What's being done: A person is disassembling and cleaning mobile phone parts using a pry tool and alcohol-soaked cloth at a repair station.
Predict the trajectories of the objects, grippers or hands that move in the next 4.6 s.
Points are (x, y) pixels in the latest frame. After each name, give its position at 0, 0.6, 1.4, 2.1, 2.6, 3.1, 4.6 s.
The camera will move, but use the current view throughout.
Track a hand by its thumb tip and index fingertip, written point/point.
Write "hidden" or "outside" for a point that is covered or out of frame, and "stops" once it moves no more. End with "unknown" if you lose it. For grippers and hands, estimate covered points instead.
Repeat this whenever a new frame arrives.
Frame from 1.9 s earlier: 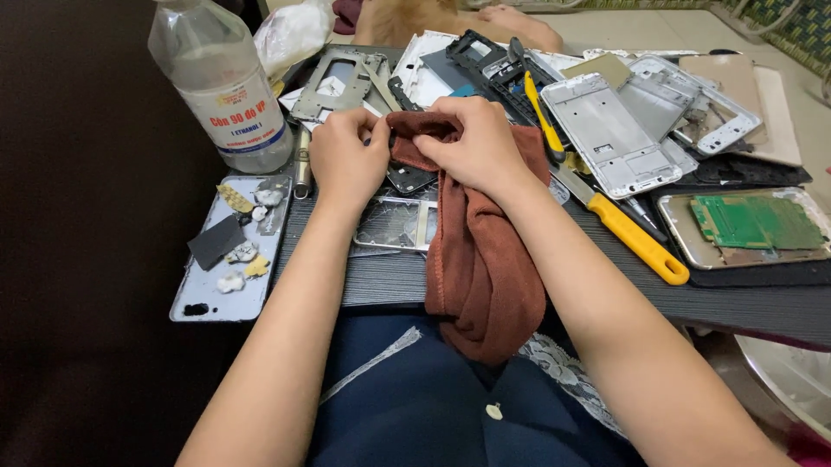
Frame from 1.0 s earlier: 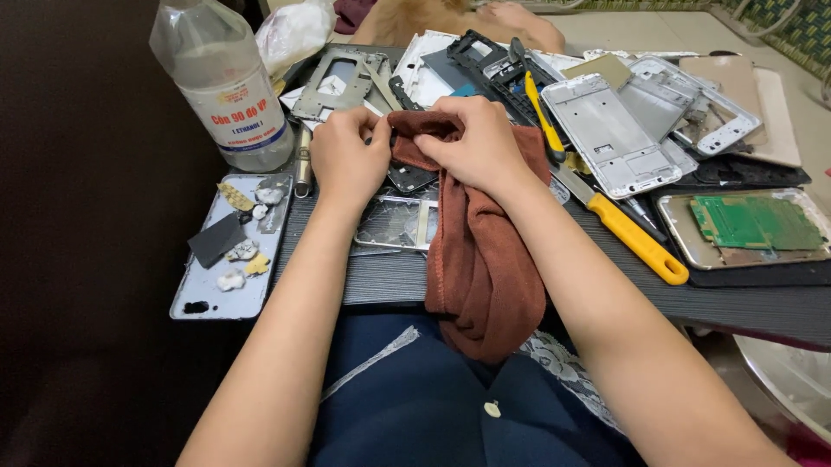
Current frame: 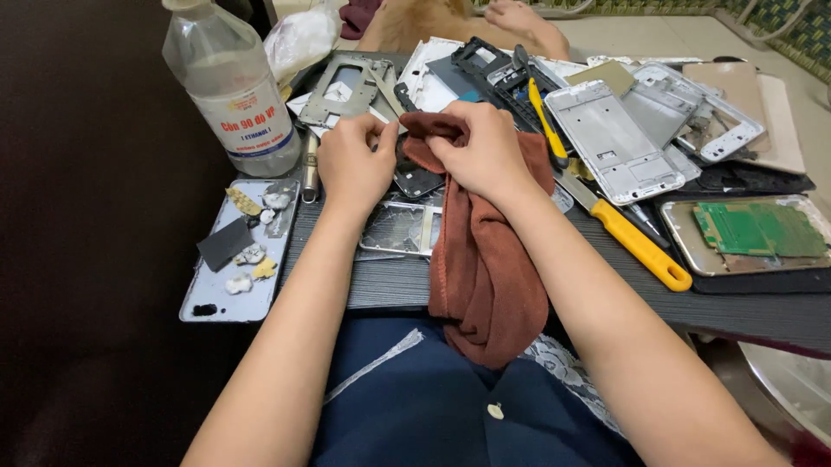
black phone mid-frame: (417, 179) (421, 158) (412, 184) (413, 183) (411, 183) (414, 184) (416, 177)
left hand: (386, 127)/(391, 142) (386, 124)/(385, 140) (374, 115)/(380, 143) (375, 114)/(380, 143) (376, 116)/(380, 145) stops
right hand: (437, 142)/(429, 129) (465, 114)/(467, 108) (425, 154)/(404, 149) (422, 150)/(403, 147) (424, 146)/(406, 143) (426, 146)/(406, 143) (429, 134)/(413, 129)

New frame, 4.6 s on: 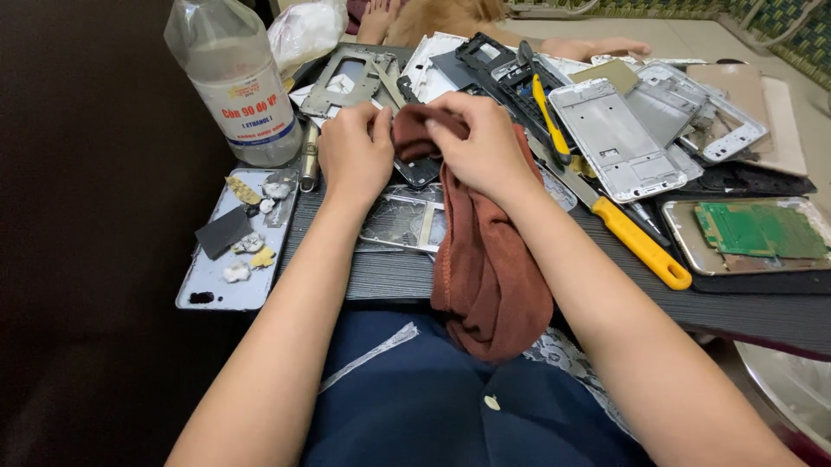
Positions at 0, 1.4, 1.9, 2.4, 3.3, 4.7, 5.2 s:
right hand: (432, 124)/(416, 120) (440, 120)/(434, 113) (410, 147)/(410, 126) (439, 129)/(437, 117) (426, 130)/(424, 113) (427, 142)/(411, 130) (425, 151)/(411, 139)

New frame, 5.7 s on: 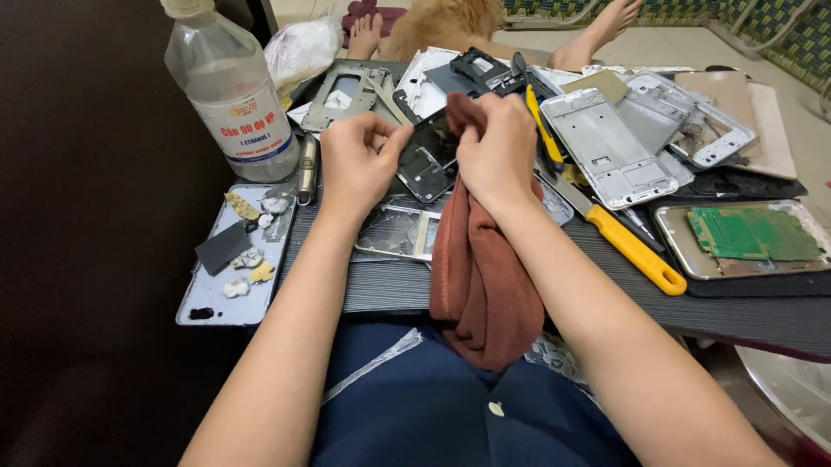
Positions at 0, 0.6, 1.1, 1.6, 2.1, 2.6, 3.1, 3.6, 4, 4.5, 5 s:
reddish-brown cloth: (484, 257) (490, 240) (489, 235) (491, 243) (487, 270) (492, 258) (494, 268) stops
black phone mid-frame: (428, 156) (448, 131) (462, 108) (456, 119) (422, 161) (434, 143) (415, 167) stops
sandpaper sheet, black with yellow back: (222, 248) (222, 248) (222, 248) (222, 248) (222, 248) (222, 248) (222, 248) (208, 240) (204, 176) (491, 119) (425, 133)
left hand: (406, 130)/(397, 141) (386, 120)/(387, 134) (418, 134)/(408, 149) (395, 119)/(393, 135) (388, 113)/(381, 134) (382, 126)/(376, 136) (384, 130)/(382, 138) (384, 134)/(386, 146) (383, 136)/(382, 146) (372, 146)/(378, 145) (405, 118)/(402, 125)
right hand: (471, 129)/(469, 118) (558, 82)/(546, 82) (543, 53)/(495, 48) (542, 72)/(553, 86) (436, 150)/(409, 137) (498, 124)/(498, 80) (391, 171)/(384, 157) (231, 258)/(224, 236) (262, 182)/(221, 177) (504, 124)/(499, 119) (416, 143)/(413, 135)

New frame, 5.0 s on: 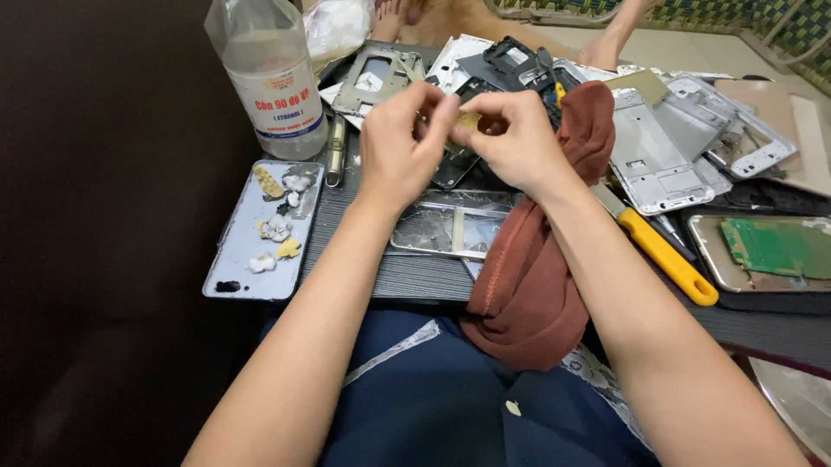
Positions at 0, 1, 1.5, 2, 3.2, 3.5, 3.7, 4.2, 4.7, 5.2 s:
sandpaper sheet, black with yellow back: (465, 122) (460, 139) (461, 143) (458, 130) (462, 125) (468, 136) (469, 139) (469, 142) (437, 133) (348, 160)
left hand: (450, 105)/(445, 112) (451, 117)/(454, 124) (453, 122)/(455, 132) (448, 109)/(453, 117) (464, 123)/(459, 117) (466, 128)/(463, 125) (467, 131)/(463, 128) (467, 132)/(464, 130) (438, 116)/(434, 119) (342, 147)/(339, 143)
right hand: (454, 132)/(451, 124) (466, 120)/(463, 115) (471, 123)/(462, 124) (468, 117)/(462, 118) (468, 102)/(466, 112) (475, 104)/(475, 118) (477, 109)/(476, 120) (476, 111)/(476, 124) (523, 97)/(523, 102) (516, 91)/(513, 101)

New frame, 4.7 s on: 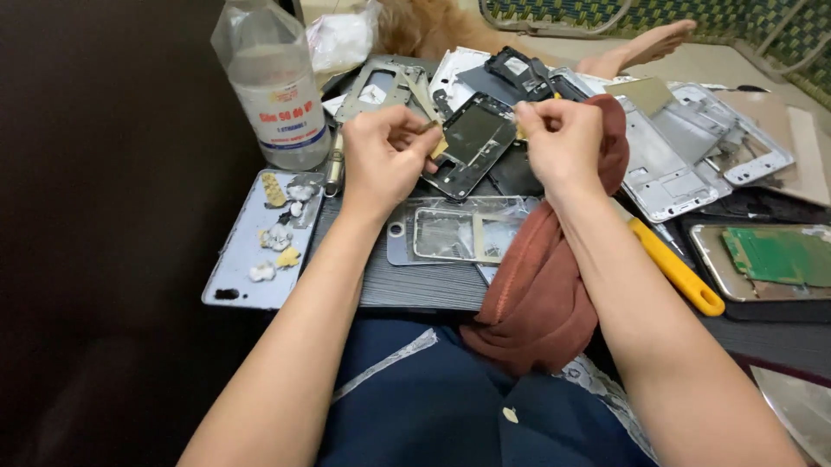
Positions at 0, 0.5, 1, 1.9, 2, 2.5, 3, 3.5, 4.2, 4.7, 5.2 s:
black phone mid-frame: (470, 144) (470, 144) (470, 144) (470, 144) (469, 136) (451, 136) (479, 136) (482, 134) (473, 138) (469, 141) (476, 144)
sandpaper sheet, black with yellow back: (438, 145) (351, 172) (274, 191) stops
small yellow sandpaper scrap: (521, 130) (511, 128) (506, 128) (480, 127) (474, 127) (458, 137) (463, 140) (461, 141) stops
left hand: (438, 129)/(434, 132) (345, 160)/(342, 156) (270, 191)/(259, 158) (457, 119)/(437, 97) (484, 135)/(446, 100) (499, 167)/(446, 112) (502, 175)/(449, 114) stops
right hand: (522, 109)/(521, 114) (514, 104)/(512, 113) (507, 110)/(504, 118) (481, 129)/(492, 112) (473, 128)/(480, 112) (465, 134)/(472, 124) (464, 137)/(475, 128) (466, 137)/(475, 130) (462, 140)/(472, 132) stops

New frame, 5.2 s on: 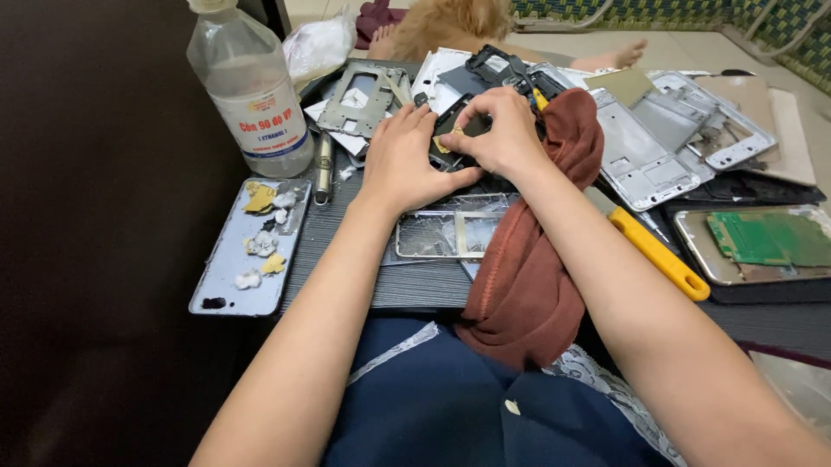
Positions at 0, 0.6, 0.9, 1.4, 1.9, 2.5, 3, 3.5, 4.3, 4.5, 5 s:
small yellow sandpaper scrap: (443, 143) (439, 157) (439, 156) (447, 144) (452, 135) (455, 136) (455, 135) (456, 138) (459, 133) (456, 139) (454, 139)
right hand: (445, 142)/(458, 131) (444, 152)/(457, 145) (442, 149)/(447, 139) (452, 134)/(456, 130) (455, 129)/(450, 121) (458, 130)/(455, 122) (459, 129)/(457, 123) (457, 130)/(457, 123) (463, 126)/(463, 120) (460, 132)/(458, 125) (460, 132)/(457, 127)

